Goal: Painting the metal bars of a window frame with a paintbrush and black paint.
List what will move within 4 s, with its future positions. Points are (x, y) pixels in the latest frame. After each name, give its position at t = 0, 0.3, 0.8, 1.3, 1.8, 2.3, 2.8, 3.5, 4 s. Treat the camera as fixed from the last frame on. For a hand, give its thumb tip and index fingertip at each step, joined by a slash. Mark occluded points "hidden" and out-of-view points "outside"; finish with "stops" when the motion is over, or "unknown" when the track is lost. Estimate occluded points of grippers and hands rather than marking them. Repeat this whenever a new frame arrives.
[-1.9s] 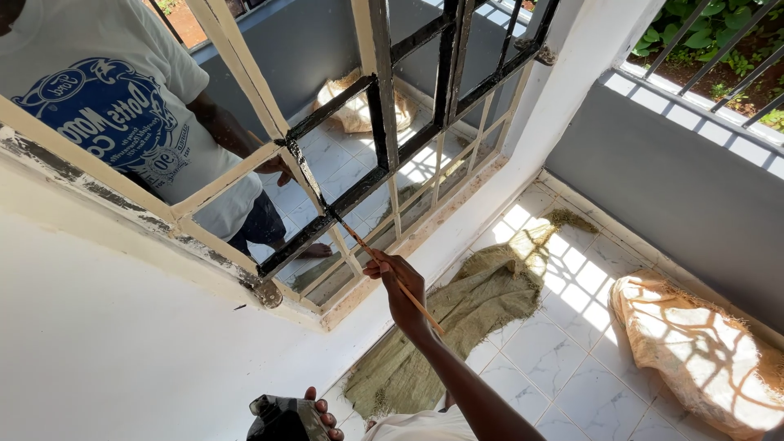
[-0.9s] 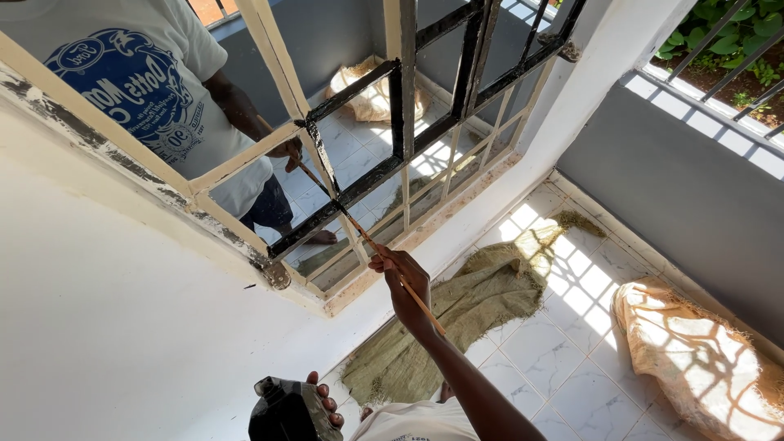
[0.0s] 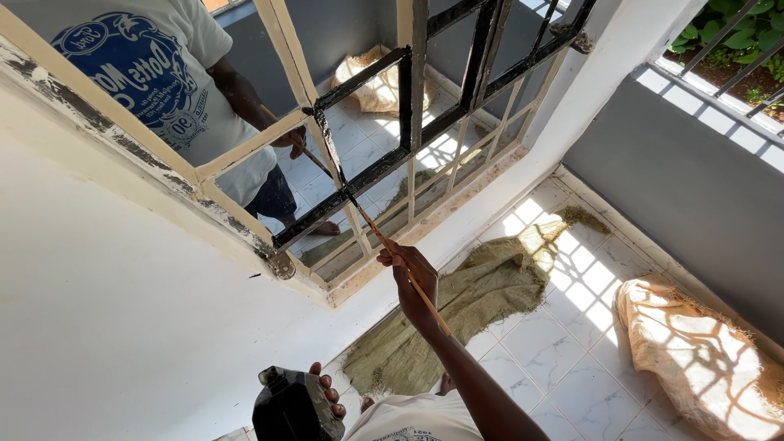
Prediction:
long wooden paintbrush: (397, 258) (397, 259) (388, 260) (382, 266) (416, 276) (496, 356) (471, 337) (513, 326) (555, 310)
cut-open plastic bottle of black paint: (294, 408) (295, 406) (293, 407) (297, 406) (313, 389) (354, 351) (365, 358) (376, 342) (388, 325)
left hand: (272, 369)/(318, 369) (274, 371)/(319, 366) (282, 380)/(315, 364) (280, 372)/(319, 367) (278, 369)/(318, 353) (303, 332)/(345, 320) (312, 338)/(354, 326) (324, 327)/(362, 316) (340, 315)/(375, 306)
right hand: (394, 257)/(387, 241) (393, 257)/(386, 242) (386, 263)/(382, 242) (375, 271)/(372, 251) (406, 274)/(404, 264) (470, 352)/(460, 347) (431, 344)/(425, 341) (482, 323)/(470, 318) (525, 304)/(512, 301)

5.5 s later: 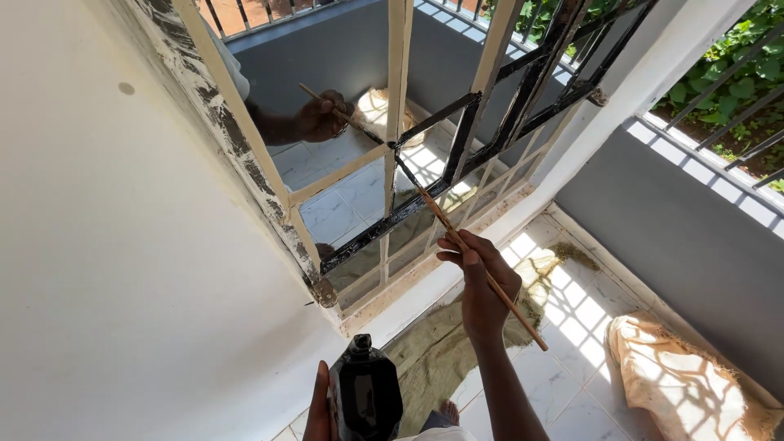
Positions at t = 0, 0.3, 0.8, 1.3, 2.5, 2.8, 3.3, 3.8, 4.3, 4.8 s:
cut-open plastic bottle of black paint: (365, 391) (346, 400) (361, 394) (366, 391) stops
left hand: (321, 361)/(364, 356) (302, 379)/(349, 364) (316, 371)/(358, 359) (322, 365)/(363, 356) stops
right hand: (472, 251)/(463, 230) (462, 253)/(457, 233) (461, 252)/(458, 231) (459, 248)/(455, 228) (456, 247)/(453, 228) (454, 249)/(451, 233) (458, 249)/(455, 232) (465, 247)/(461, 230) stops

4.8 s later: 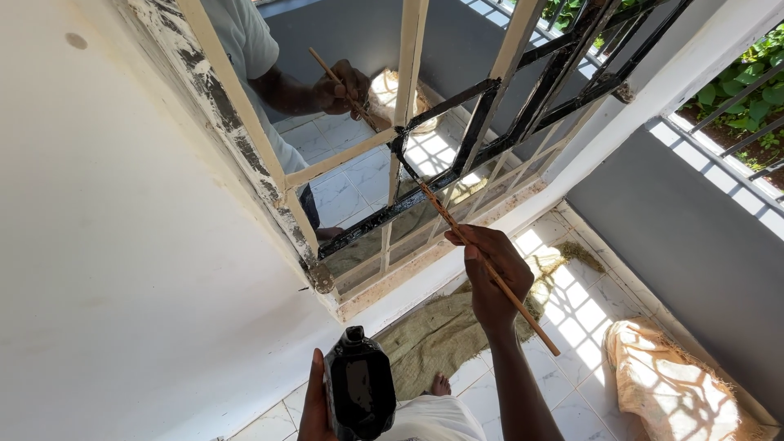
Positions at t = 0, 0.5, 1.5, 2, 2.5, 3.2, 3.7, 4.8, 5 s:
long wooden paintbrush: (474, 250) (470, 252) (452, 268) (450, 271) (448, 275) (453, 273) (452, 266) stops
right hand: (468, 245)/(464, 227) (464, 246)/(461, 230) (441, 258)/(441, 238) (438, 260)/(438, 241) (437, 266)/(435, 247) (443, 263)/(441, 246) (446, 258)/(445, 242) stops

